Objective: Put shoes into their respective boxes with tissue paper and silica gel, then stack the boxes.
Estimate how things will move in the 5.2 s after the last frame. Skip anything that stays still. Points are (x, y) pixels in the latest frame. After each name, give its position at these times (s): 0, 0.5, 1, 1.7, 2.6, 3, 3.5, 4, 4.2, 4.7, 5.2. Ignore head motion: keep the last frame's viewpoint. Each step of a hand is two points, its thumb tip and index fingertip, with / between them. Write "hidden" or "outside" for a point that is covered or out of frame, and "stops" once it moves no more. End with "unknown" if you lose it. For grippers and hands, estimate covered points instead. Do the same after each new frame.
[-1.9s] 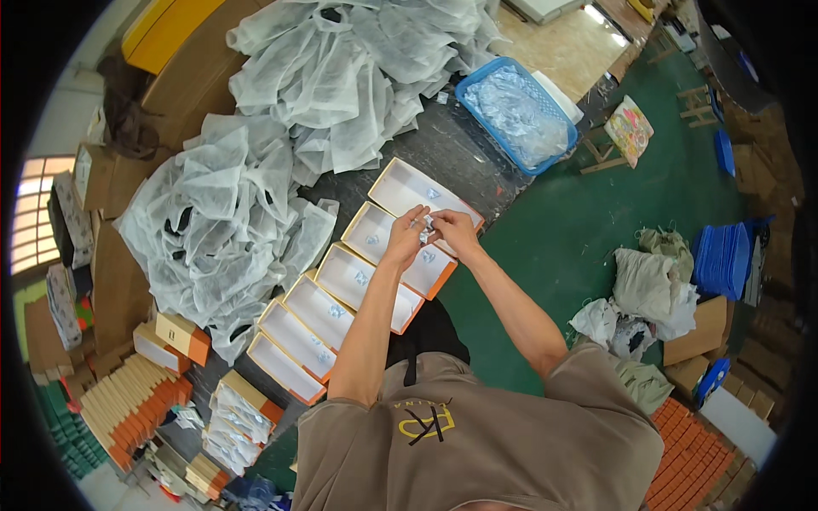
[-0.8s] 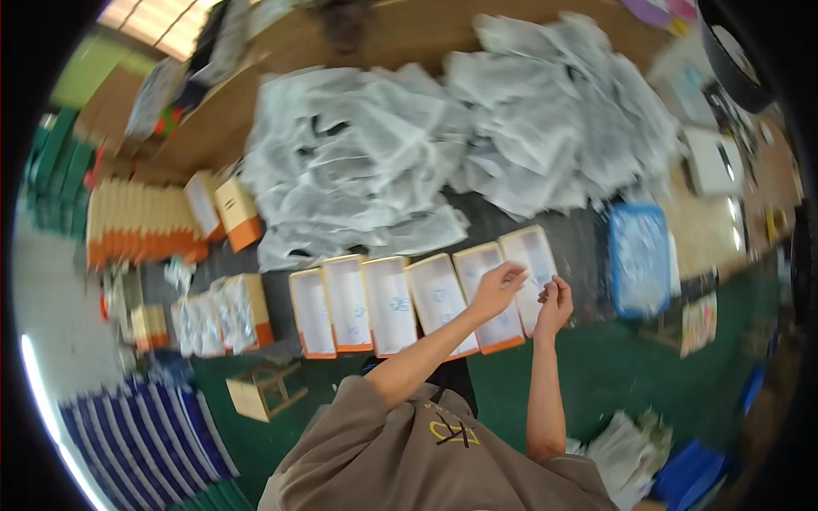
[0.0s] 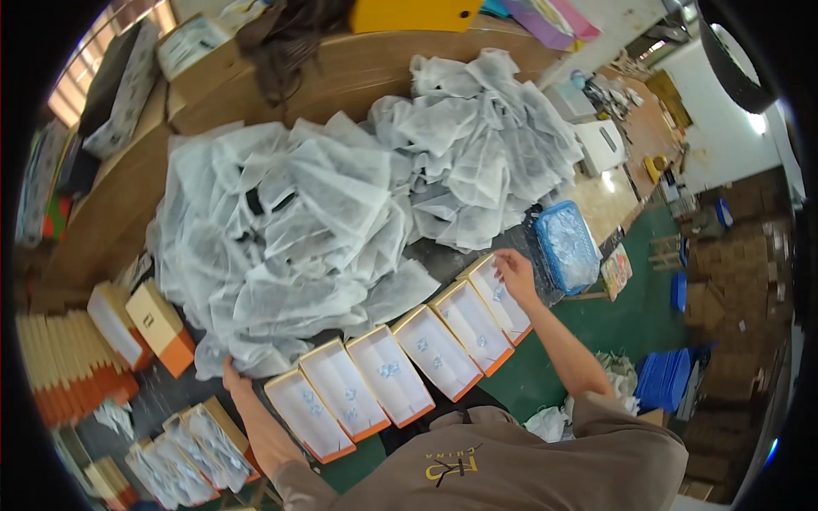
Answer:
shoe in white wrapping: (249, 354) (221, 381) (216, 367) (319, 397) (299, 419) stops
shoe in white wrapping: (530, 134) (549, 141) (540, 147) (532, 226) (313, 400) (313, 410) stops
shoe in white wrapping: hidden hidden hidden (231, 399) (235, 376) (227, 355) (213, 396) (278, 332) (315, 341) (334, 385) (324, 406)
shoe in white wrapping: hidden hidden hidden hidden hidden hidden (481, 175) (489, 159) (482, 164) (463, 240) (356, 371)
left hand: (234, 351)/(239, 354) (200, 373)/(200, 366) (193, 372)/(200, 360) (316, 403)/(321, 387) (268, 388)/(241, 391) (241, 347)/(224, 358) (227, 394)/(199, 404) (326, 326)/(281, 329) (340, 321)/(310, 325) (350, 381)/(326, 378) (347, 418)/(306, 411)
right hand: (500, 260)/(497, 256) (556, 132)/(569, 122) (530, 168)/(545, 150) (540, 213)/(510, 207) (324, 413)/(315, 391) (399, 424)/(390, 409) (506, 166)/(512, 169) (490, 187)/(514, 159) (488, 189)/(506, 168) (504, 265)/(474, 213) (380, 417)/(382, 381)

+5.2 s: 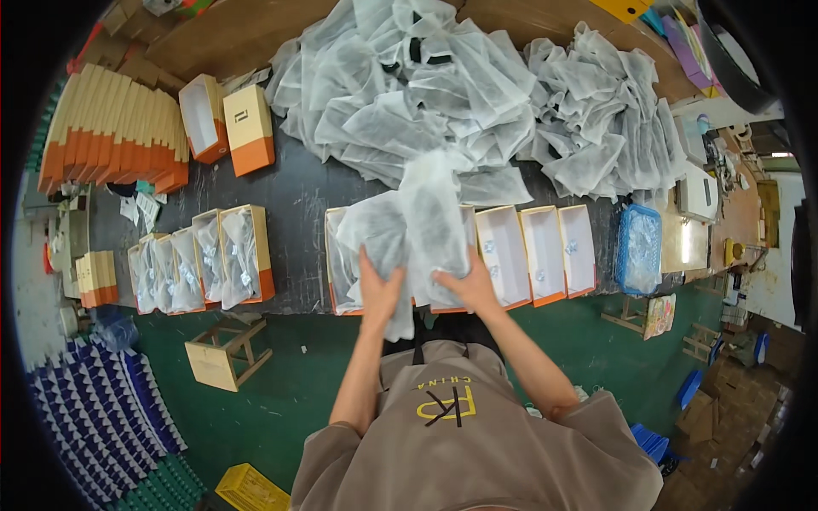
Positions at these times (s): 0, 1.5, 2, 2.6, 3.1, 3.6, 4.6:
shoe in white wrapping: (435, 224) (411, 245) stops
shoe in white wrapping: hidden (520, 199) (563, 204) (545, 205) (542, 214) (546, 206) (485, 270)
shoe in white wrapping: hidden hidden hidden (648, 149) (635, 153) (635, 158) (527, 263)
left hand: (399, 268)/(361, 245) (479, 189)/(505, 179) (544, 186)/(562, 195) (526, 180)/(536, 183) (524, 189)/(536, 189) (528, 176)/(536, 179) (488, 262)/(460, 254)
right hand: (438, 273)/(455, 243) (552, 234)/(553, 216) (572, 256)/(564, 233) (602, 227)/(594, 212) (634, 145)/(645, 150) (620, 158)/(641, 166) (529, 250)/(533, 228)

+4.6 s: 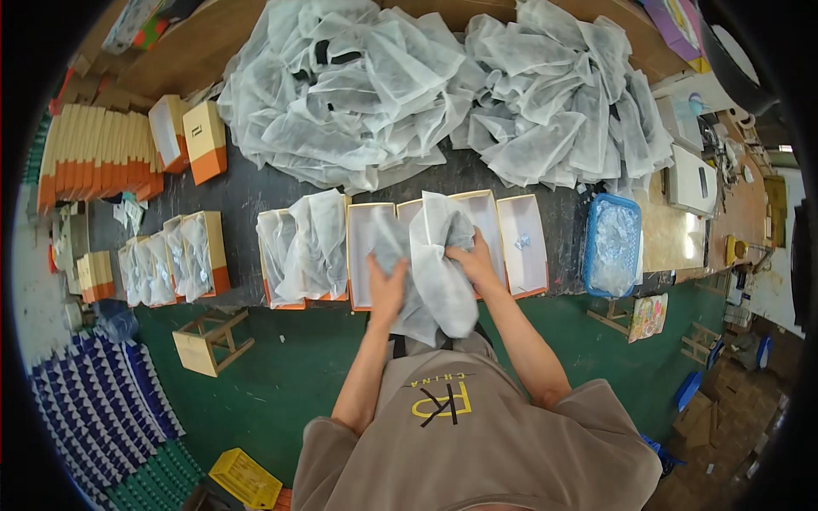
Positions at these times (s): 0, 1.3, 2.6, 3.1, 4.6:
shoe in white wrapping: (399, 268) (367, 263) stops
shoe in white wrapping: (442, 262) (385, 258) stops
shoe in white wrapping: hidden (310, 149) (367, 151) (434, 204) (433, 261)
shoe in white wrapping: hidden hidden (636, 143) (647, 137) (450, 249)
left hand: (401, 259)/(377, 251) (311, 195)/(311, 189) (315, 128)/(324, 126) (392, 159)/(406, 158) (349, 171)/(305, 181)
right hand: (447, 248)/(460, 223) (344, 155)/(348, 146) (637, 128)/(651, 133) (669, 141)/(643, 128) (590, 168)/(599, 159)

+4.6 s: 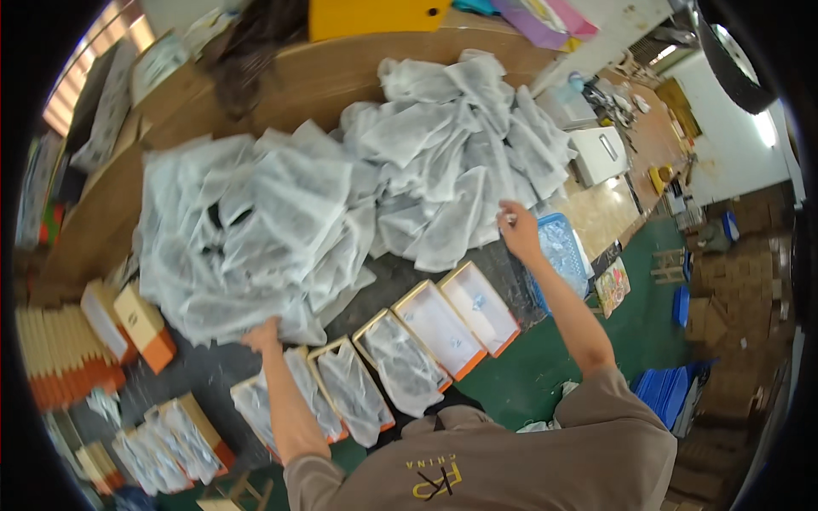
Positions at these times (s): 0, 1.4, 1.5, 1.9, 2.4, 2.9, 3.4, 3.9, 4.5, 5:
shoe in white wrapping: (256, 319) (337, 383) (335, 367) (358, 388) (412, 368) (417, 352) (416, 359) (419, 344) stops
shoe in white wrapping: hidden (479, 194) (514, 191) (515, 259) (485, 307) (484, 340) (474, 322) (439, 319) (435, 322) (434, 332)
left hand: (276, 316)/(241, 342) (343, 381)/(298, 377) (360, 373)/(320, 359) (365, 390)/(331, 373) (421, 365)/(392, 358) (433, 345)/(400, 342) (428, 349)/(393, 356) (434, 337)/(395, 344) (415, 328)/(403, 321) (228, 203)/(204, 213)
right hand: (498, 217)/(503, 204) (475, 198)/(497, 181) (504, 194)/(514, 192) (502, 265)/(527, 249) (481, 304)/(477, 287) (490, 336)/(469, 327) (470, 325)/(466, 294) (440, 334)/(441, 295) (440, 341)/(432, 314) (475, 271)/(468, 265)

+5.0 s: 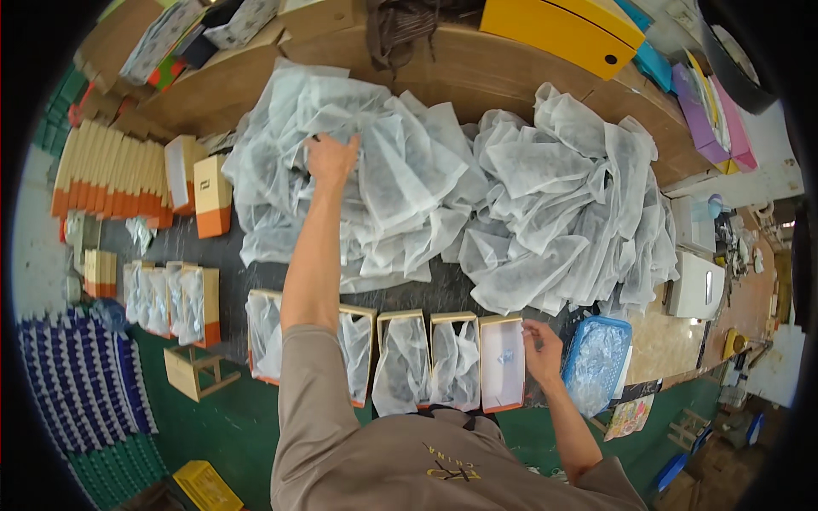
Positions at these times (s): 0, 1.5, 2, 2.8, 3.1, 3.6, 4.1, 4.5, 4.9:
orange and cream shoe box: (265, 335) (265, 335) (265, 335) (265, 335) (268, 331) (266, 331) (267, 328) (255, 330) (240, 336)
orange and cream shoe box: (301, 339) (301, 339) (301, 339) (296, 353) (311, 332) (303, 333) (304, 332) (289, 334) (268, 339)
orange and cream shoe box: (355, 355) (355, 355) (355, 355) (355, 355) (350, 354) (341, 352) (341, 353) (317, 365) (309, 361)
orange and cream shoe box: (401, 359) (401, 359) (401, 359) (401, 359) (389, 364) (375, 363) (376, 362) (349, 376) (338, 371)
orange and cream shoe box: (455, 362) (455, 362) (455, 362) (455, 362) (436, 362) (441, 352) (435, 357) (388, 383) (377, 377)
orange and cream shoe box: (501, 363) (501, 363) (501, 363) (485, 365) (480, 368) (470, 370) (472, 373) (427, 392) (408, 386)
shoe in white wrapping: (261, 332) (261, 332) (261, 332) (261, 332) (266, 327) (260, 326) (262, 324) (249, 326) (241, 336)
shoe in white wrapping: (274, 332) (274, 332) (274, 332) (274, 332) (277, 319) (272, 321) (273, 318) (257, 318) (246, 337)
shoe in white wrapping: (289, 332) (289, 332) (289, 332) (284, 334) (305, 326) (297, 323) (297, 327) (282, 333) (265, 337)
shoe in white wrapping: (308, 331) (308, 331) (308, 331) (307, 332) (322, 321) (314, 325) (314, 326) (296, 327) (273, 339)
shoe in white wrapping: (349, 355) (349, 355) (349, 355) (349, 355) (342, 357) (333, 353) (335, 355) (314, 365) hidden
shoe in white wrapping: (363, 353) (363, 353) (363, 353) (363, 353) (358, 350) (351, 352) (352, 351) (330, 359) hidden
shoe in white wrapping: (391, 367) (391, 367) (391, 367) (391, 367) (380, 368) (367, 365) (369, 364) (344, 378) hidden
shoe in white wrapping: (412, 360) (412, 360) (412, 360) (412, 360) (406, 352) (399, 358) (399, 355) (376, 363) hidden
shoe in white wrapping: (445, 365) (445, 365) (445, 365) (445, 365) (436, 358) (444, 348) (438, 351) (399, 375) hidden
shoe in white wrapping: (465, 363) (465, 363) (465, 363) (465, 363) (454, 349) (467, 346) (459, 341) (416, 359) hidden
shoe in white wrapping: (335, 160) (404, 262) (497, 346) (477, 359) (475, 361) (473, 353) (472, 361) (435, 376) hidden
shoe in white wrapping: hidden (602, 298) (517, 348) (495, 350) (492, 352) (488, 354) (488, 360) (449, 372) hidden
left hand: (349, 141)/(324, 137) (374, 311)/(381, 293) (503, 379)/(490, 356) (313, 352)/(293, 340) (288, 341)/(272, 335) (288, 338)/(269, 328) (290, 339)/(270, 326) (279, 340)/(259, 328) (201, 345)/(201, 340)
right hand: (527, 333)/(526, 324) (624, 318)/(601, 302) (509, 376)/(527, 349) (488, 368)/(513, 350) (478, 364)/(502, 348) (459, 374)/(471, 367) (448, 368)/(454, 365) (383, 341)/(402, 326) (202, 239)/(212, 206)

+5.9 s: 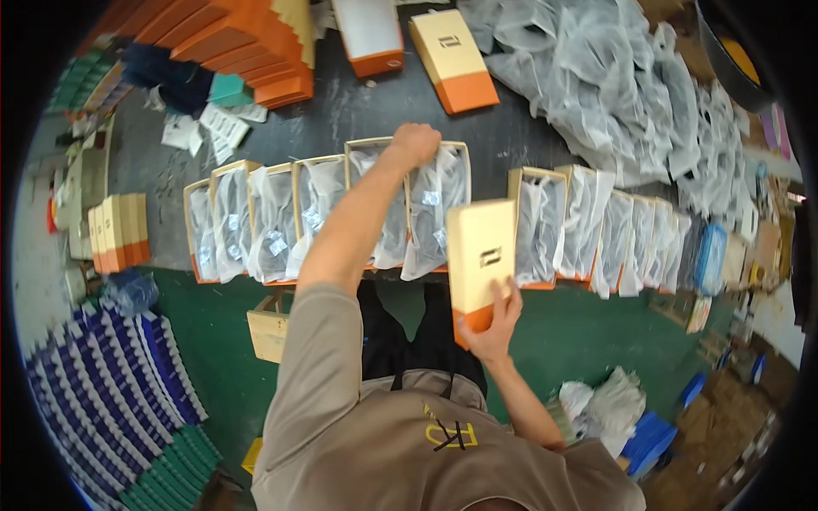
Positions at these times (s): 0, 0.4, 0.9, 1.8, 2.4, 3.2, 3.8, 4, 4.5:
orange and cream shoe box: (437, 207) (469, 199) (478, 209) (460, 215) stops
orange and cream shoe box: (380, 204) (380, 204) (380, 204) (380, 204) (384, 182) (380, 184) (354, 193) stops
orange and cream shoe box: (321, 204) (321, 204) (321, 204) (321, 204) (321, 204) (321, 204) (323, 211) (320, 213) (334, 194)
cream and orange box lid: (483, 266) (488, 264) (480, 201) (464, 208) stops
cream and orange box lid: (452, 60) (452, 60) (452, 60) (482, 103) (402, 240) (380, 177) (341, 185) stops
cream and orange box lid: hidden hidden hidden (440, 67) (440, 67) (440, 67) (464, 70) (407, 134) (368, 267)
left hand: (429, 144)/(431, 138) (455, 149)/(456, 150) (485, 177)/(463, 167) (437, 100)/(427, 108) (383, 153)/(389, 155) (405, 160)/(397, 154) (331, 162)/(337, 157) (319, 166)/(325, 166) (326, 159)/(329, 159)
right hand: (462, 313)/(496, 278) (454, 308)/(484, 286) (459, 242)/(480, 212) (455, 156)/(514, 118) (396, 289)/(431, 257) (389, 231)/(418, 197) (444, 95)/(493, 70) (390, 198)/(436, 157) (354, 312)/(382, 286)

